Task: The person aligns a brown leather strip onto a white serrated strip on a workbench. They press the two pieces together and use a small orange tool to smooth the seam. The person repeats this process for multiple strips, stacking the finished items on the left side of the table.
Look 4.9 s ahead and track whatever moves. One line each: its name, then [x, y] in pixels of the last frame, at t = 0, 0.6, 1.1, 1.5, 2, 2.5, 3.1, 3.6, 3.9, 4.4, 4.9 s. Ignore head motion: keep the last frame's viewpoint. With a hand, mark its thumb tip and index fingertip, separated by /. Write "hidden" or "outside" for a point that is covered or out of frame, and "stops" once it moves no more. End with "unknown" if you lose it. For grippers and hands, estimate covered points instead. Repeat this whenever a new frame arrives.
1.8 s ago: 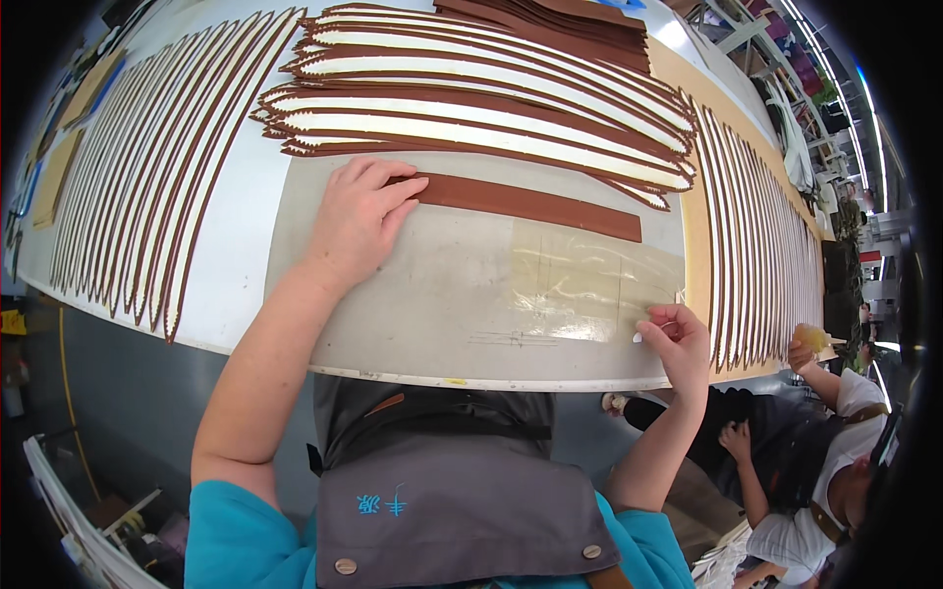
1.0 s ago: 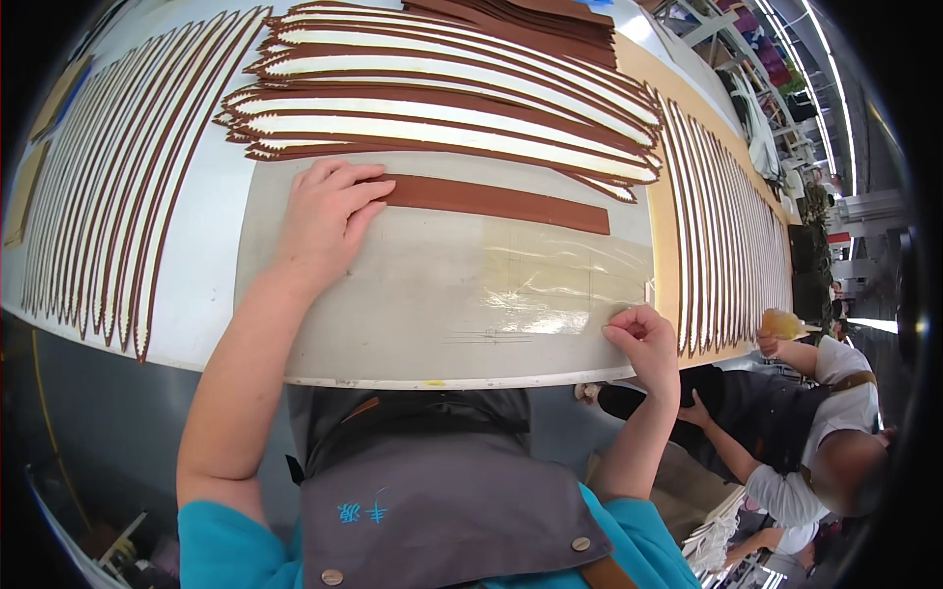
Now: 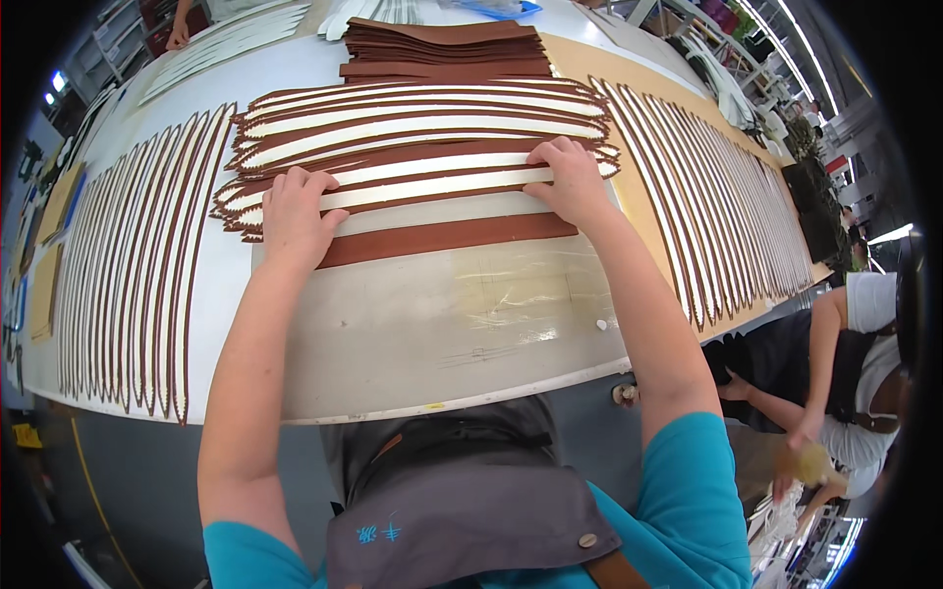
pointed brown leather strip with white lining: [427, 186] [422, 250] [435, 285] [442, 291] [456, 302] [462, 304] [454, 308] [450, 312] [454, 307] stops
left hand: [336, 212]/[330, 183] [278, 273]/[280, 242] [364, 324]/[377, 297] [419, 334]/[430, 299] [434, 348]/[446, 310] [441, 348]/[452, 315] [443, 344]/[453, 314] [528, 318]/[540, 298] [536, 308]/[550, 288] stops
right hand: [531, 188]/[534, 162] [562, 241]/[567, 218] [609, 302]/[615, 273] [579, 316]/[592, 280] [599, 319]/[620, 286] [599, 315]/[623, 285] [591, 317]/[606, 284] [593, 315]/[608, 283] [594, 316]/[609, 285] [593, 317]/[611, 287] [598, 316]/[616, 290]

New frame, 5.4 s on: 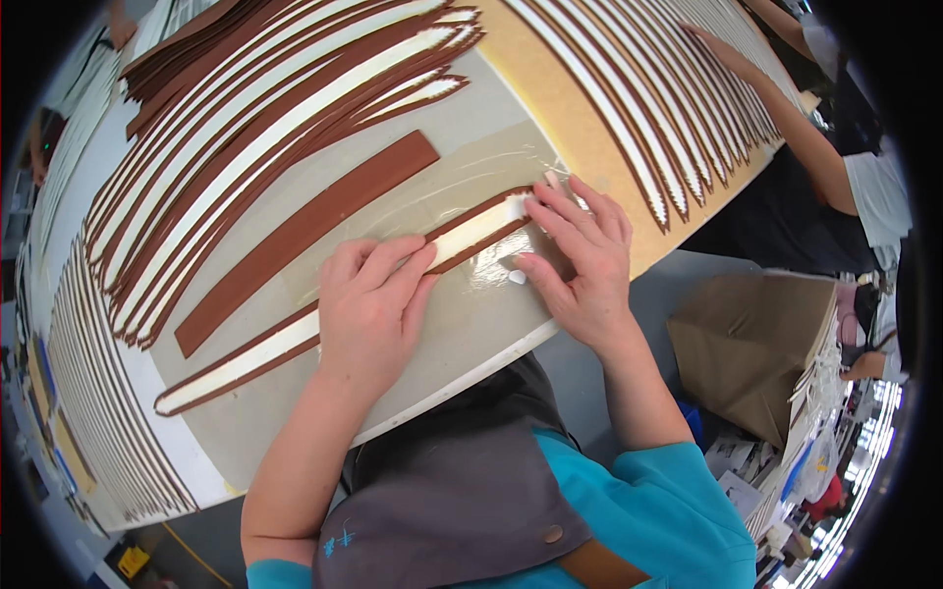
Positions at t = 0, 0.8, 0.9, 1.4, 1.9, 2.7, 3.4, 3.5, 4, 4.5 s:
pointed brown leather strip with white lining: [345, 311] [333, 315] [331, 318] [322, 303] [337, 295] [315, 318] [299, 330] [300, 331] [288, 337] [289, 339]
left hand: [422, 279]/[429, 249] [429, 280]/[433, 251] [427, 280]/[436, 252] [432, 265]/[447, 242] [436, 264]/[458, 240] [449, 279]/[428, 228] [431, 286]/[431, 235] [431, 287]/[430, 236] [407, 299]/[396, 243] [400, 293]/[395, 253]
right hand: [519, 257]/[532, 206] [527, 245]/[536, 202] [528, 243]/[535, 201] [533, 209]/[535, 170] [487, 223]/[492, 193] [472, 266]/[451, 240] [459, 315]/[442, 248] [459, 316]/[444, 251] [453, 311]/[444, 248] [451, 307]/[441, 249]

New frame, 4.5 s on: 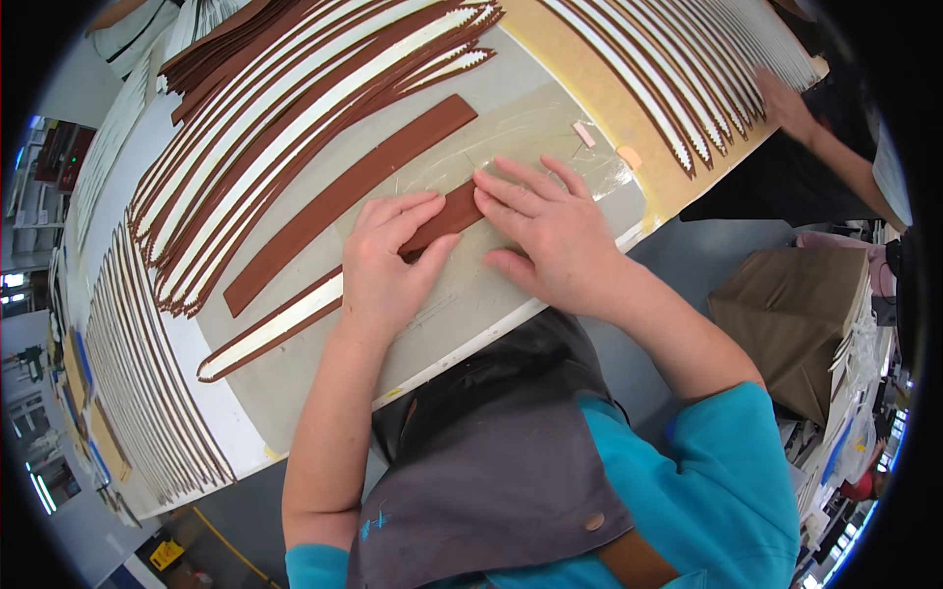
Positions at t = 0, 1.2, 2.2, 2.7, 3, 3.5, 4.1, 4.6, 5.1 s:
pointed brown leather strip with white lining: [340, 287] [335, 291] [342, 285] [337, 289] [332, 287] [332, 308] [345, 290] [347, 294] [345, 306]
left hand: [448, 241]/[442, 203] [425, 253]/[439, 228] [416, 287]/[417, 246] [416, 255]/[409, 229] [409, 241]/[398, 211] [415, 262]/[423, 242] [408, 267]/[419, 243] [410, 275]/[425, 245] [398, 280]/[408, 254]
right hand: [497, 253]/[485, 197] [500, 254]/[480, 196] [480, 276]/[444, 224] [487, 221]/[465, 189] [470, 196]/[455, 174] [504, 249]/[490, 210] [492, 254]/[481, 192] [494, 245]/[486, 193] [506, 239]/[492, 191]

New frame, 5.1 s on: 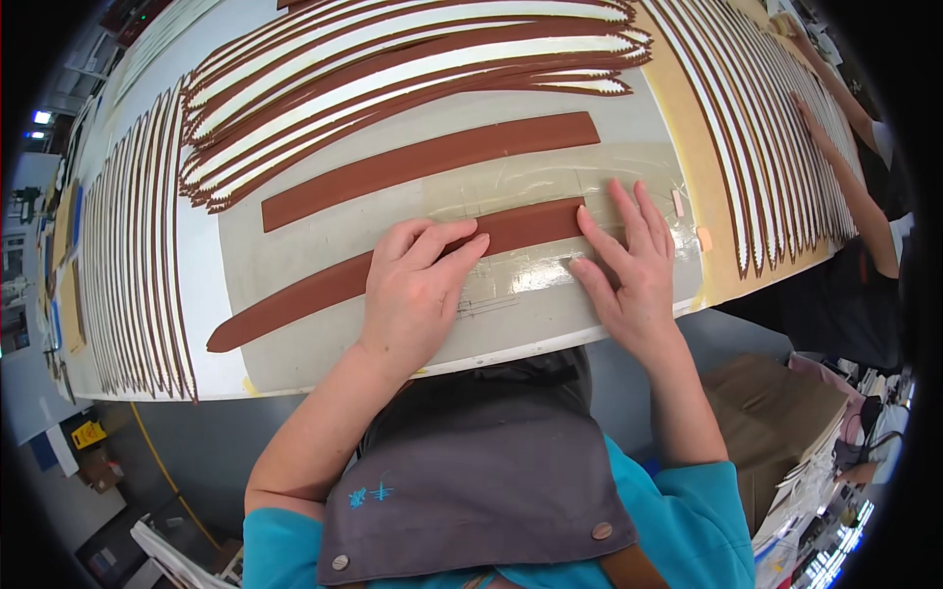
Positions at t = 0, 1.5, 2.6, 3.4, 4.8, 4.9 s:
pointed brown leather strip with white lining: [392, 265] [384, 255] [371, 258] [370, 259] [386, 254] [389, 249]
small white chalk piece: hidden [645, 255] [516, 196] [521, 220] [655, 254] [651, 255]
left hand: [458, 261]/[480, 240] [468, 261]/[494, 230] [474, 256]/[485, 244] [467, 256]/[485, 237] [481, 247]/[484, 222] [498, 239]/[500, 207]
right hand: [572, 264]/[578, 216] [637, 253]/[646, 249] [511, 190]/[519, 189] [518, 214]/[524, 209] [660, 258]/[663, 249] [656, 261]/[659, 252]

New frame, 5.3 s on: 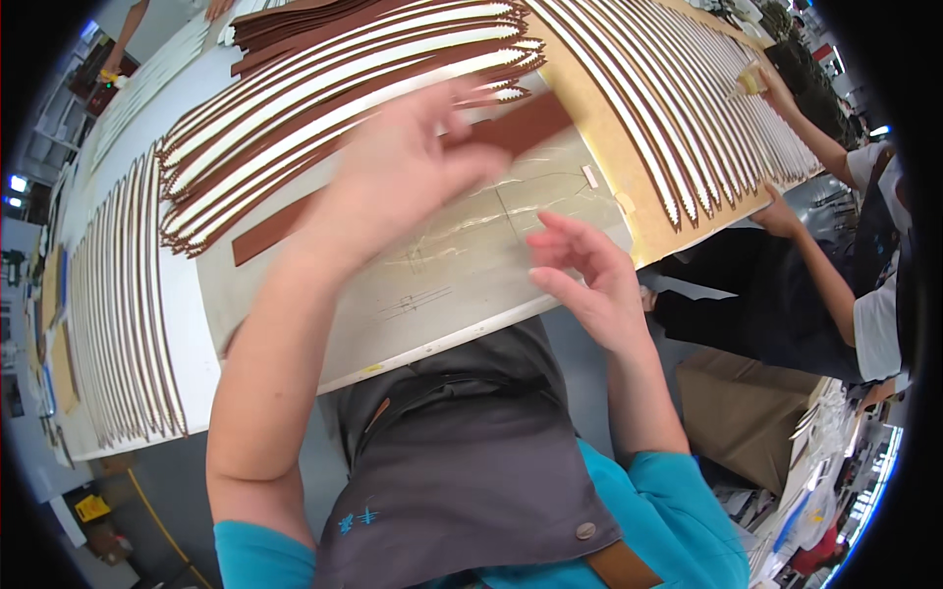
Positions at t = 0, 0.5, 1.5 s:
pointed brown leather strip with white lining: [376, 203] [346, 224] [402, 239]
left hand: [464, 170]/[451, 114] [171, 331]/[166, 265] [230, 317]/[218, 300]
right hand: [533, 264]/[539, 215] [485, 191]/[463, 152] [551, 230]/[561, 192]

